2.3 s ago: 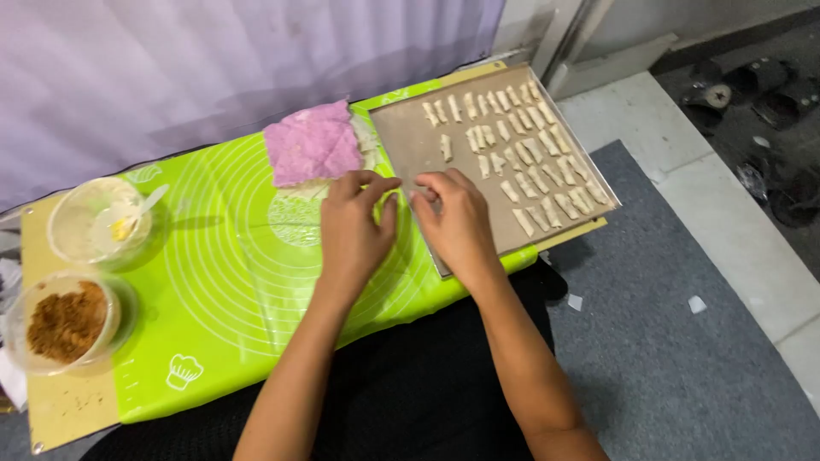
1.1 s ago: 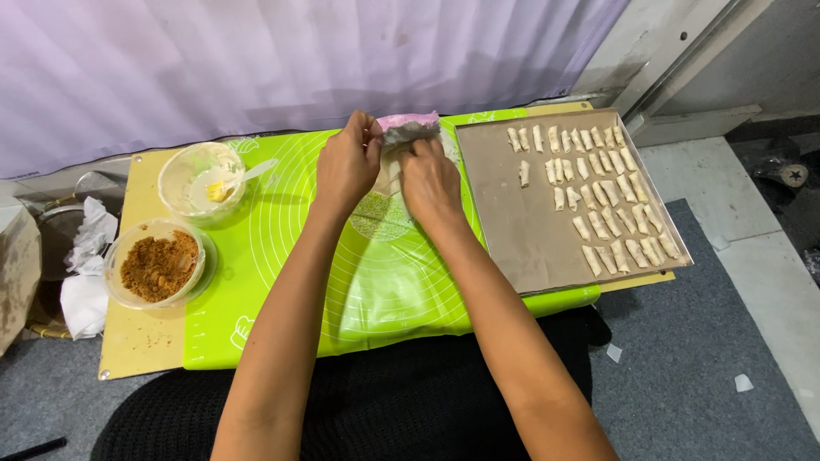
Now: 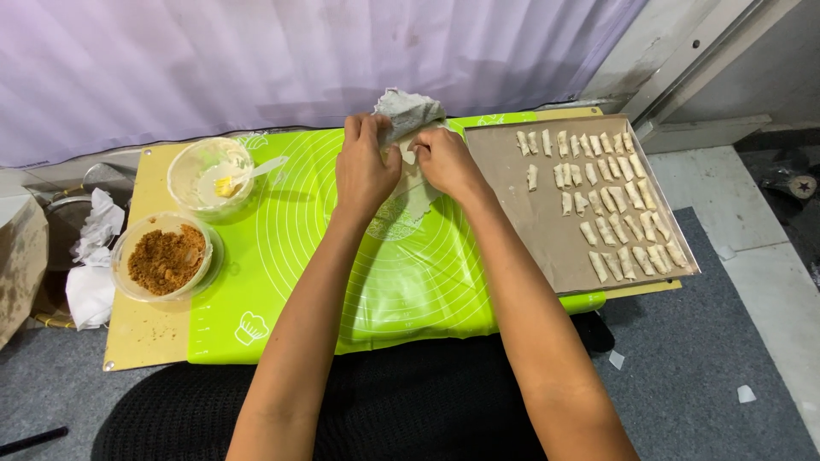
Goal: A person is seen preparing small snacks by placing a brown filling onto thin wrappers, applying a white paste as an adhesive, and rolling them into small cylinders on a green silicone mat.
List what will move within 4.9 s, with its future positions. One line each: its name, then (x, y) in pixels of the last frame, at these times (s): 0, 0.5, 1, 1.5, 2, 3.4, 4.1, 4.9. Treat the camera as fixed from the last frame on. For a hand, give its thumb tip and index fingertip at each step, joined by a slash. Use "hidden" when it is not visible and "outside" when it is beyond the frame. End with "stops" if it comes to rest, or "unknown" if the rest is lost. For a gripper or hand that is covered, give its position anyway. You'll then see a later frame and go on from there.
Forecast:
pink cloth: (407, 113) (408, 110) (405, 103) (390, 134) (406, 140) stops
thin triangular pastry wrapper: (413, 149) (409, 149) (459, 88) (436, 134) (384, 212) (332, 241) (318, 239) (323, 241)
left hand: (394, 153)/(388, 128) (400, 162)/(390, 129) (386, 159)/(393, 113) (405, 196)/(414, 187) (367, 207)/(363, 190) (320, 252)/(324, 250) (307, 255)/(314, 255) (307, 275)/(307, 265)
right hand: (421, 150)/(408, 150) (414, 142)/(410, 145) (485, 94)/(473, 87) (469, 127)/(463, 125) (402, 187)/(394, 188) (343, 242)/(339, 236) (330, 240)/(326, 233) (215, 253)/(232, 241)

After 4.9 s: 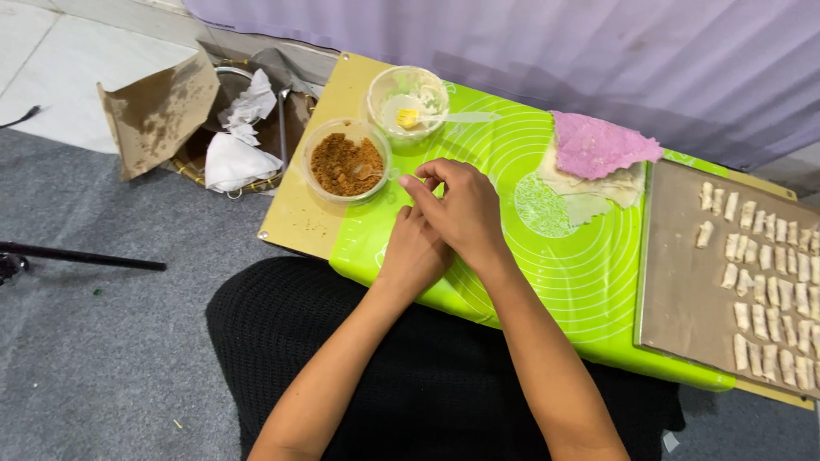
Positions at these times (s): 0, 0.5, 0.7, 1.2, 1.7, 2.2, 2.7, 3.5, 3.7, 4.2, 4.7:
small clear plastic spoon: (379, 172) (370, 168) (372, 165) (371, 160) (353, 177) (351, 167) (343, 182) (362, 157) (361, 164) (359, 172) (366, 170)
clear plastic tub of brown filling: (346, 160) (346, 160) (346, 160) (346, 160) (346, 160) (337, 146) (343, 169) stops
left hand: (449, 234)/(453, 225) (449, 236)/(450, 229) (445, 240)/(447, 236) (444, 237)/(446, 235) (447, 234)/(451, 237) (444, 233)/(447, 242) (446, 234)/(448, 238) stops
right hand: (405, 181)/(417, 175) (386, 172)/(398, 177) (383, 157)/(400, 173) (389, 140)/(394, 159) (350, 181)/(354, 183) (353, 160)/(360, 163) (348, 165)/(351, 174) (368, 142)/(374, 156) (367, 149)/(376, 166) (370, 151)/(377, 175) (389, 147)/(387, 157)

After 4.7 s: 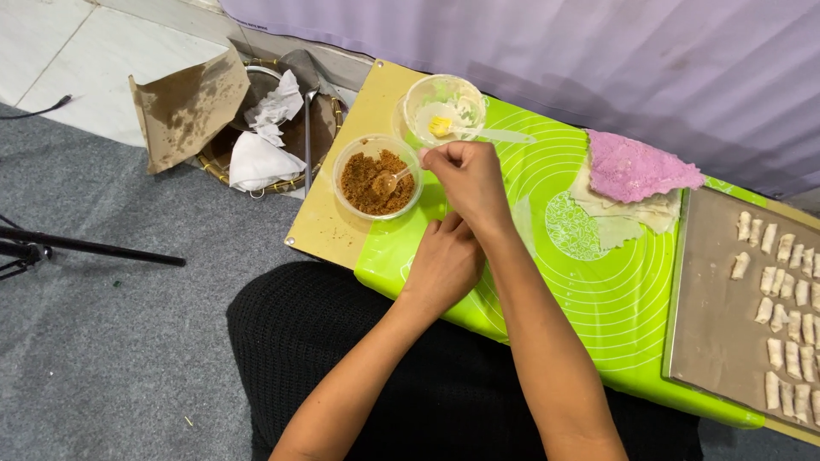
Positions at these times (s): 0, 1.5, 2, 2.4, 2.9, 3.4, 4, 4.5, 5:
small clear plastic spoon: (398, 177) (542, 230) (541, 228) (539, 228) (542, 222) (539, 208) (399, 189) (513, 194) (535, 235)
left hand: (472, 247)/(476, 246) (481, 244)/(495, 240) (479, 246)/(494, 240) (479, 245)/(494, 240) (479, 244)/(495, 240) (481, 244)/(494, 240) (461, 253)/(465, 249) (479, 246)/(494, 240) (480, 243)/(491, 240)
right hand: (423, 156)/(421, 165) (569, 214)/(560, 225) (560, 219)/(557, 227) (556, 219)/(555, 231) (566, 212)/(562, 227) (573, 198)/(566, 207) (405, 179)/(407, 182) (544, 188)/(539, 196) (554, 242)/(545, 235)

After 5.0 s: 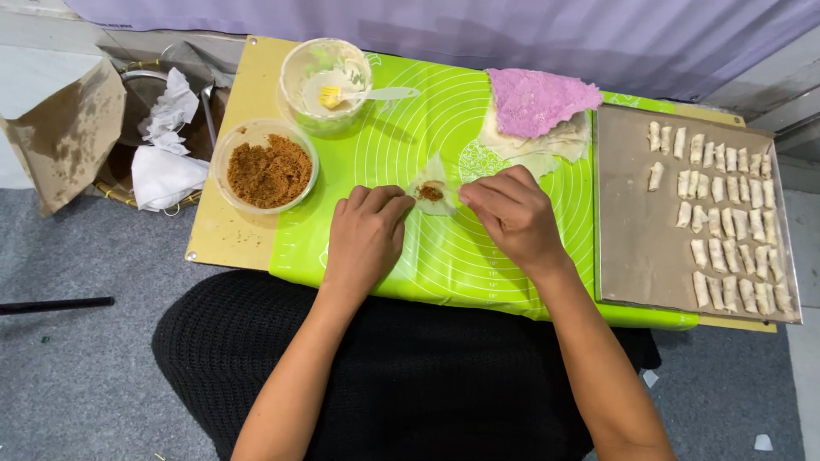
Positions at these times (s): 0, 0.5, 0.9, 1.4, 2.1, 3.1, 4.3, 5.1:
small clear plastic spoon: (446, 191) (435, 194) (437, 197) (455, 189) (452, 183) (425, 193) (432, 182) (456, 189)
right hand: (466, 194)/(456, 188) (454, 196)/(450, 197) (455, 203)/(450, 201) (475, 188)/(468, 191) (463, 159)/(479, 175) (435, 160)/(451, 177) (444, 156)/(458, 179) (467, 161)/(476, 178)

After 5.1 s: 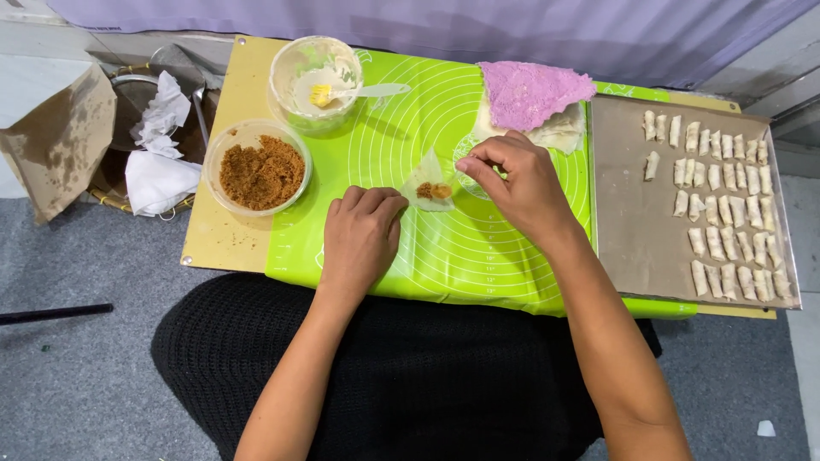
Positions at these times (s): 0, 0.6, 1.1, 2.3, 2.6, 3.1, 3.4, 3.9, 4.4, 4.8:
small clear plastic spoon: (450, 184) (430, 183) (454, 172) (427, 186) (428, 185) (307, 159) (276, 178) (289, 178) stops
yellow pastry brush with clear handle: (360, 92) (360, 92) (360, 92) (360, 92) (360, 92) (360, 92) (360, 92) (360, 92) (347, 75) (379, 65)
right hand: (460, 156)/(469, 173) (431, 157)/(444, 170) (461, 142)/(476, 165) (432, 161)/(447, 175) (432, 159)/(444, 173) (316, 135)/(332, 153) (278, 169)/(306, 187) (385, 114)/(402, 141) (358, 65)/(360, 48) (409, 42)/(405, 39)

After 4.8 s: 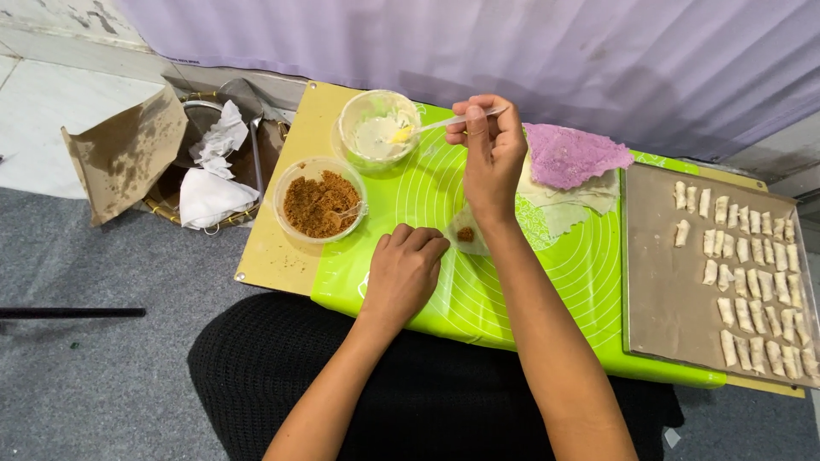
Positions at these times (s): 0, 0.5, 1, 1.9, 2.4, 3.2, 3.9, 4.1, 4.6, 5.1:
yellow pastry brush with clear handle: (446, 123) (461, 135) (471, 134) (544, 170) (543, 191) (542, 184) (537, 188) (538, 188) (531, 189) (538, 186)
right hand: (477, 108)/(471, 104) (489, 119)/(482, 115) (504, 115)/(498, 111) (606, 155)/(598, 152) (592, 174)/(584, 171) (588, 165)/(580, 163) (583, 165)/(574, 165) (585, 164)/(576, 166) (575, 164)/(567, 165) (586, 159)/(576, 160)

